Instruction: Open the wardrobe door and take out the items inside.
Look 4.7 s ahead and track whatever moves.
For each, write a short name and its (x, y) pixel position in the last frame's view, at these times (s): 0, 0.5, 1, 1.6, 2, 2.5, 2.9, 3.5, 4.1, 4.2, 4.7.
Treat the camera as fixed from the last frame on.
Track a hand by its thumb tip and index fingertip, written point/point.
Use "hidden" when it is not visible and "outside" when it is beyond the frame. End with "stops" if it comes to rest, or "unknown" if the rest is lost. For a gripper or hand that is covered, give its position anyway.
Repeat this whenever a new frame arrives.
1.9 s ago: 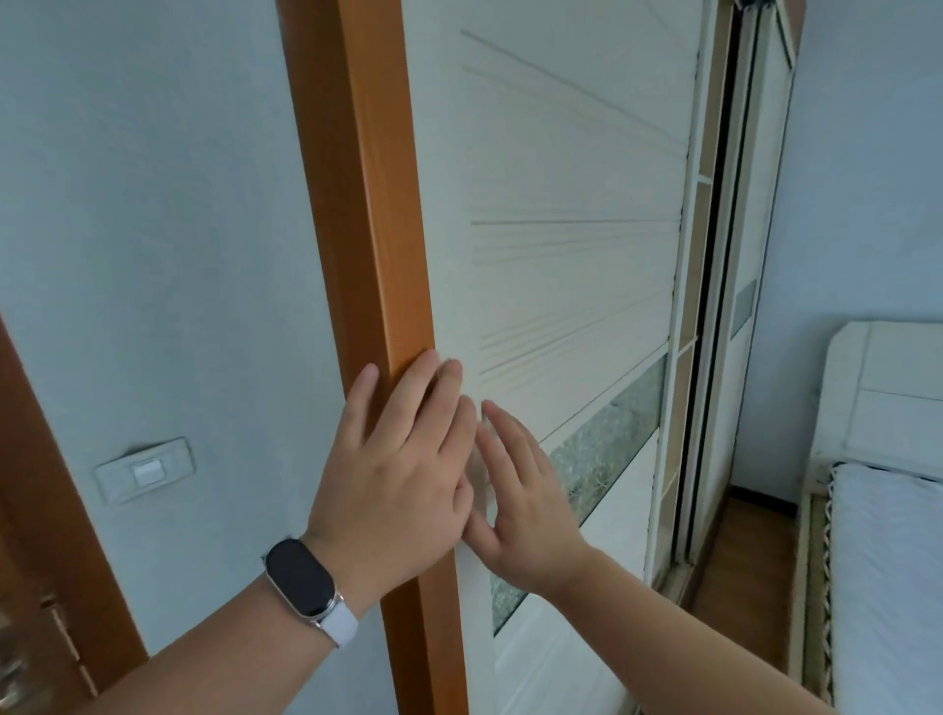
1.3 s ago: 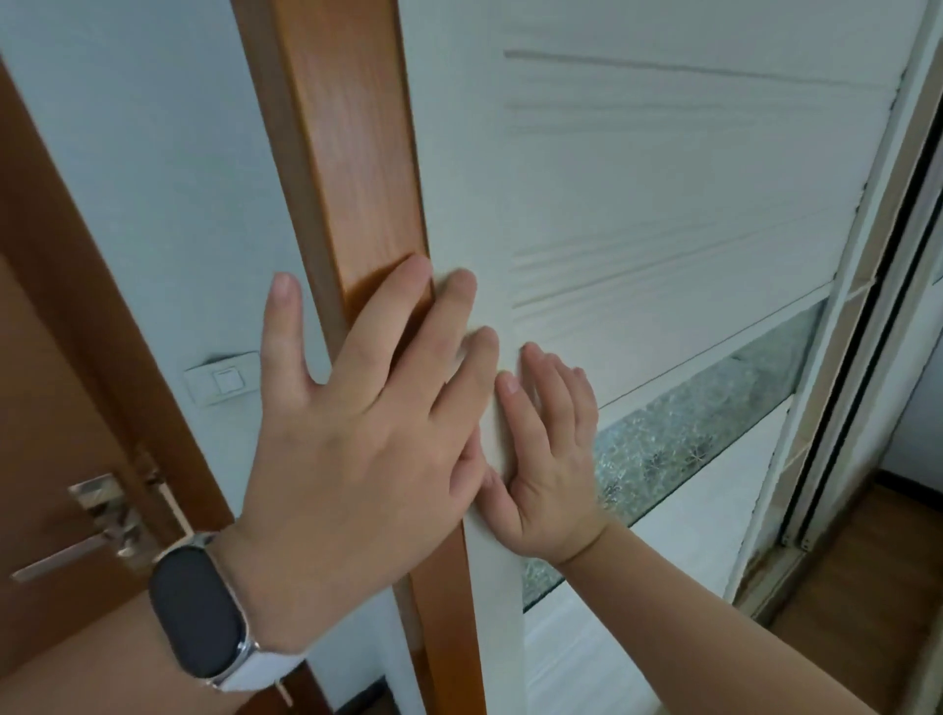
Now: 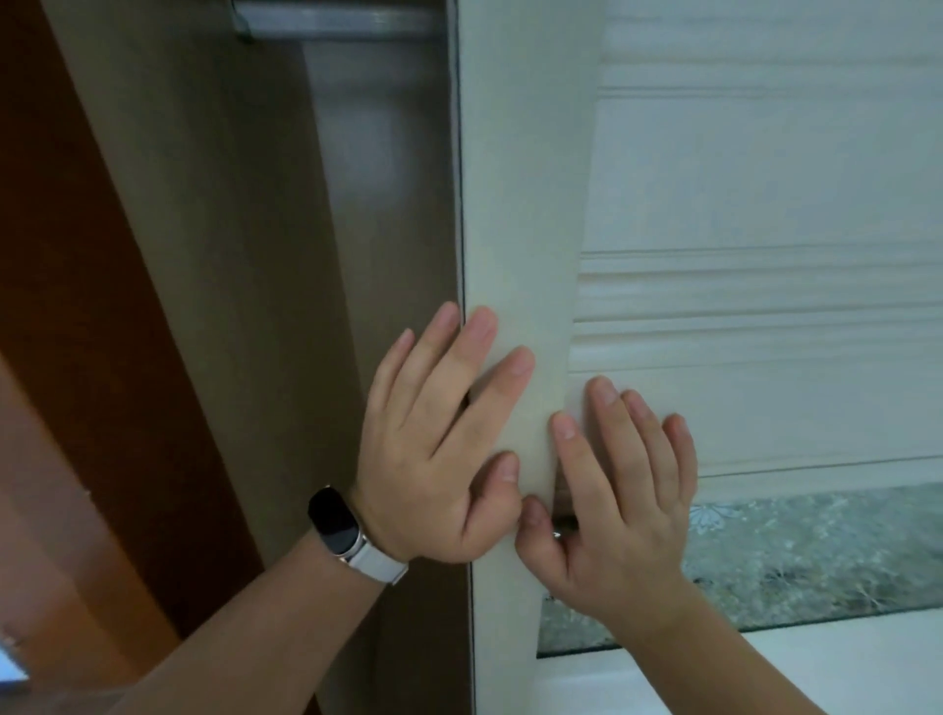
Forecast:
white sliding wardrobe door: (722, 324) outside outside outside outside outside outside outside stops
left hand: (507, 435)/(514, 335) (696, 425)/(748, 343) (883, 415)/outside outside outside outside outside (882, 461)/(908, 413) (582, 513)/(583, 483) (570, 518)/(567, 492) (536, 589)/(527, 558)
right hand: (536, 483)/(564, 407) (720, 464)/(751, 388) (856, 441)/(929, 357) outside outside outside outside outside (681, 529)/(695, 509) (660, 531)/(670, 514) (617, 569)/(617, 562)

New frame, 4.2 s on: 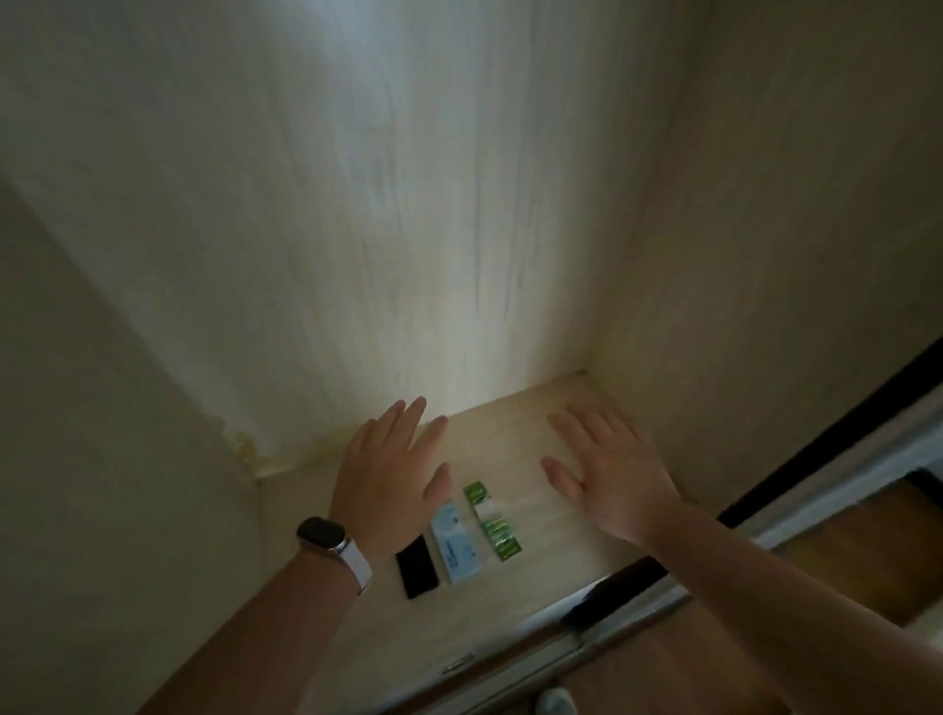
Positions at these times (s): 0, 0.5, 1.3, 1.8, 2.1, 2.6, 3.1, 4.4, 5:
black tool case sleeve: (417, 565) (417, 565) (417, 565) (413, 544) (416, 552) (417, 551) (414, 560) (410, 554) (421, 546)
green battery pack: (492, 520) (492, 520) (492, 520) (489, 516) (488, 516) (488, 518) (482, 517) (454, 528) (450, 529)
left hand: (442, 465)/(436, 426) (419, 524)/(405, 490) (422, 586)/(409, 564) (426, 561)/(382, 550) (429, 570)/(392, 564) (431, 571)/(405, 565) (421, 583)/(403, 575) (423, 570)/(404, 566) (434, 558)/(417, 556)
right hand: (548, 458)/(557, 426) (504, 480)/(504, 465) (500, 542)/(504, 524) (492, 545)/(507, 526) (488, 548)/(508, 529) (491, 552)/(510, 533) (492, 548)/(502, 530) (454, 551)/(460, 550) (456, 565)/(455, 558)

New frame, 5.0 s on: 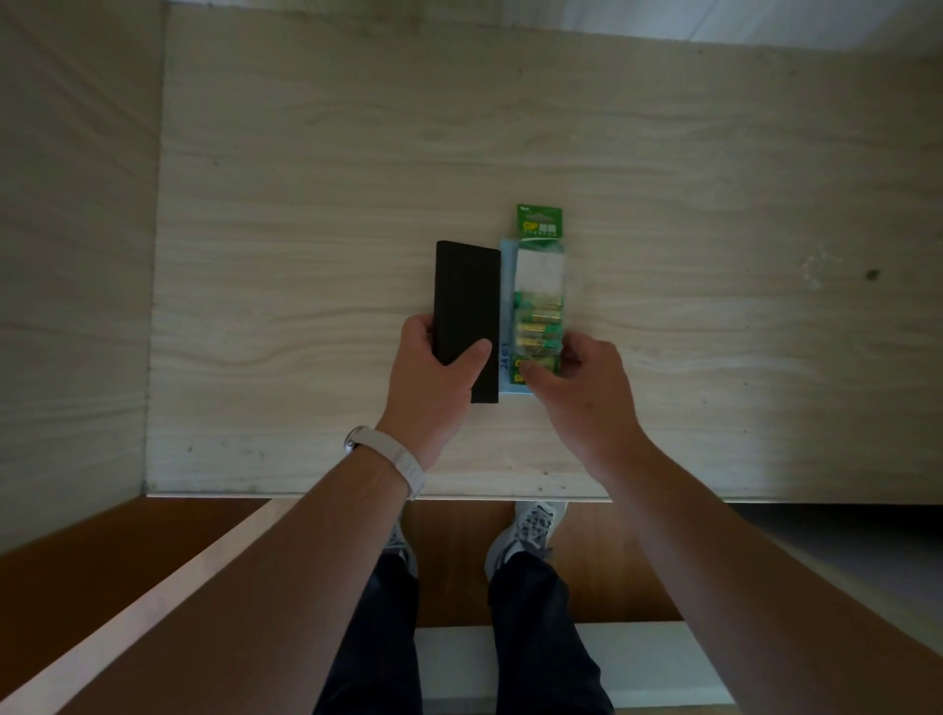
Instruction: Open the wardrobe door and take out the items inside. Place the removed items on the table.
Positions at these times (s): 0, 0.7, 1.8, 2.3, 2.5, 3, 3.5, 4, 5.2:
light blue carton: (510, 315) (524, 331) (640, 309) (779, 283) hidden hidden hidden hidden hidden
left hand: (483, 336)/(453, 319) (471, 332)/(444, 314) (202, 421)/(58, 303) unknown
right hand: (520, 365)/(523, 348) (499, 362)/(530, 336) unknown

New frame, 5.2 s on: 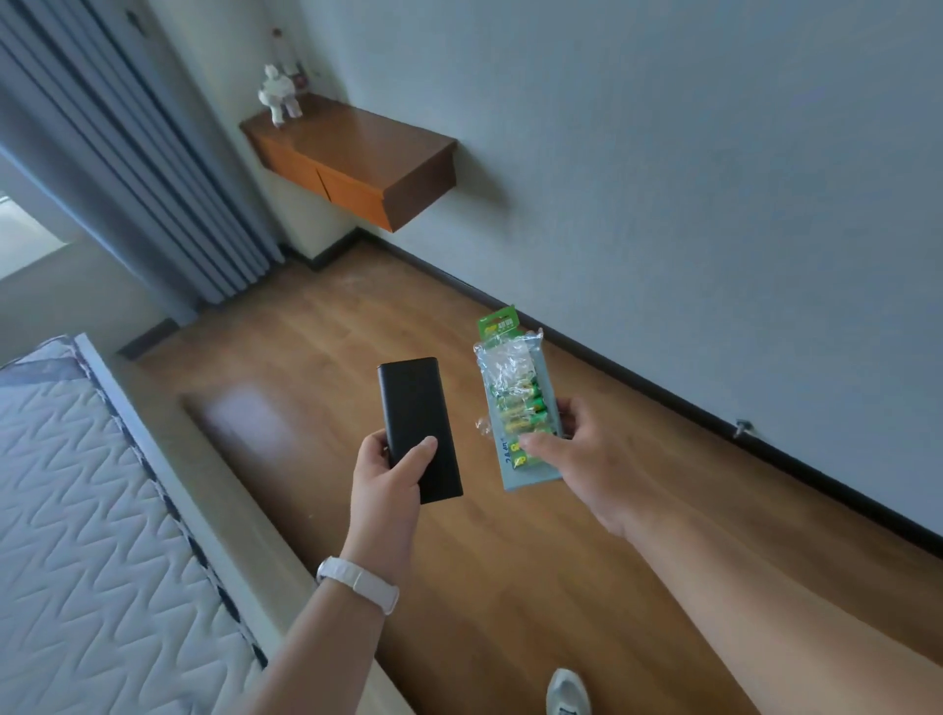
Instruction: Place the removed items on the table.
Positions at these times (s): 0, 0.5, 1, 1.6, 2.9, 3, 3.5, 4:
black tool case sleeve: (418, 426) (400, 375) (293, 288) (201, 257) (191, 143) (181, 137) (123, 122) (163, 109)
light blue carton: (522, 413) (504, 350) (388, 273) (264, 231) (241, 126) (230, 122) (172, 107) (206, 98)
green battery pack: (514, 388) (496, 324) (379, 251) (255, 213) (234, 115) (225, 110) (167, 96) (203, 88)
left hand: (426, 439)/(410, 429) (410, 385)/(390, 379) (300, 294)/(292, 294) (207, 262)/(199, 263) (196, 146)/(188, 147) (186, 140)/(179, 141) (120, 117)/(130, 131) (164, 109)/(165, 116)
right hand: (517, 440)/(531, 414) (506, 376)/(513, 348) (382, 292)/(400, 274) (258, 244)/(280, 233) (237, 129)/(249, 128) (225, 125)/(239, 126) (163, 110)/(183, 109) (201, 103)/(212, 98)

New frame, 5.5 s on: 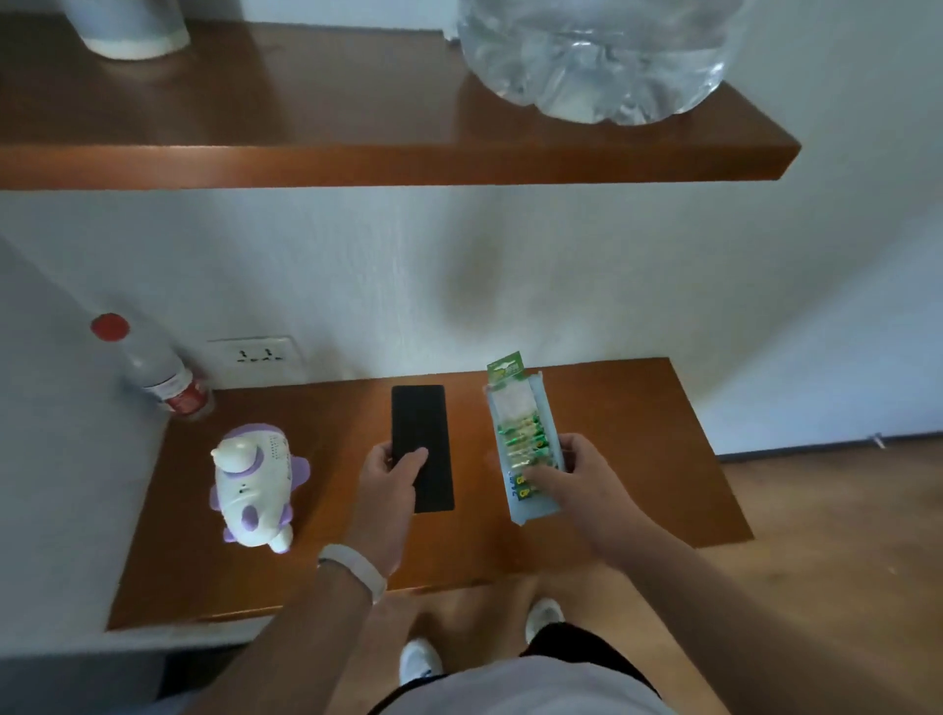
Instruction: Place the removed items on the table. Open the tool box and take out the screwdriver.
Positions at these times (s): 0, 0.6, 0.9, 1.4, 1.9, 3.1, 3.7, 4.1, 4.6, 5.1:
black tool case sleeve: (421, 445) (441, 446) (447, 454) (452, 459) (452, 459) (460, 468) (468, 462) (471, 451) (419, 464) (364, 495)
green battery pack: (519, 425) (514, 433) (514, 434) (512, 434) (510, 439) (578, 439) stops
left hand: (420, 447)/(417, 445) (441, 448)/(435, 446) (447, 456)/(441, 454) (451, 460)/(444, 456) (450, 458)/(442, 454) (458, 467)/(449, 468) (461, 457)/(460, 465) (453, 438)/(462, 454) (390, 442)/(409, 463) (337, 470)/(354, 486)
right hand: (521, 468)/(536, 447) (515, 470)/(527, 454) (519, 468)/(527, 453) (523, 463)/(526, 454) (528, 464)/(530, 460) (593, 469)/(600, 470) (604, 473)/(607, 468) (549, 465)/(546, 467) (443, 435)/(434, 460) (367, 458)/(367, 473)

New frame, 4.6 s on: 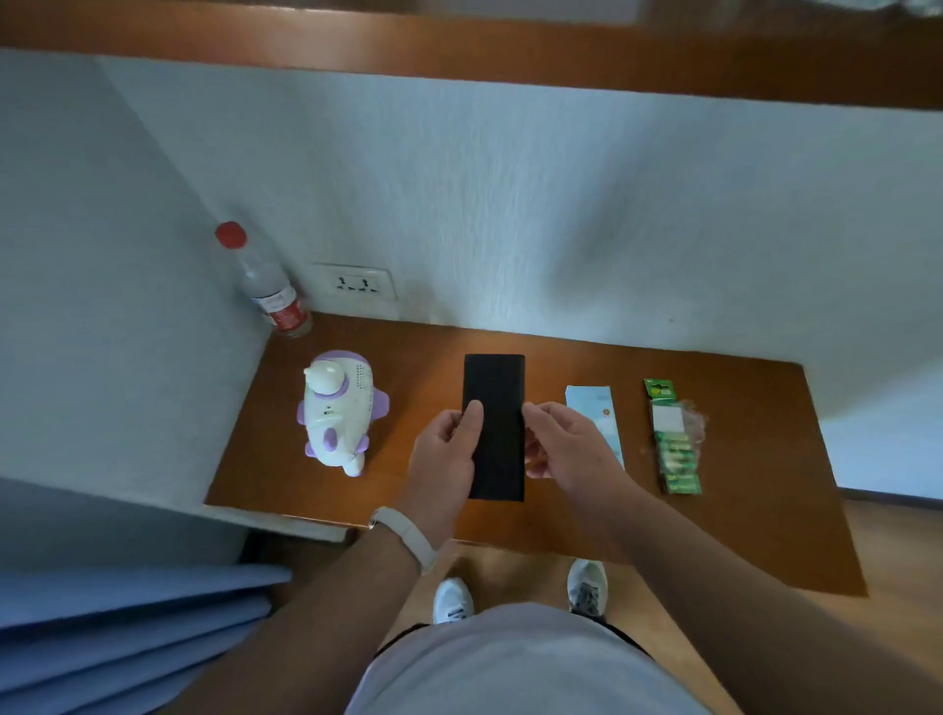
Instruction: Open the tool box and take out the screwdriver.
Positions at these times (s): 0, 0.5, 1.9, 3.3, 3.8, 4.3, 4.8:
black tool case sleeve: (495, 426) (436, 445) (495, 431) (493, 394) (483, 387) (496, 406) (553, 435)
black screwdriver bit tray: hidden hidden (465, 346) (430, 333) (415, 322) (409, 326) (392, 338)
left hand: (471, 397)/(485, 422) (414, 415)/(427, 434) (460, 358)/(477, 371) (439, 345)/(452, 340) (419, 331)/(429, 324) (399, 314)/(409, 313) (367, 316)/(374, 317)
right hand: (526, 401)/(512, 425) (445, 409)/(442, 424) (490, 404)/(483, 406) (520, 404)/(515, 413) (510, 393)/(509, 405) (525, 411)/(524, 422) (576, 438)/(576, 447)

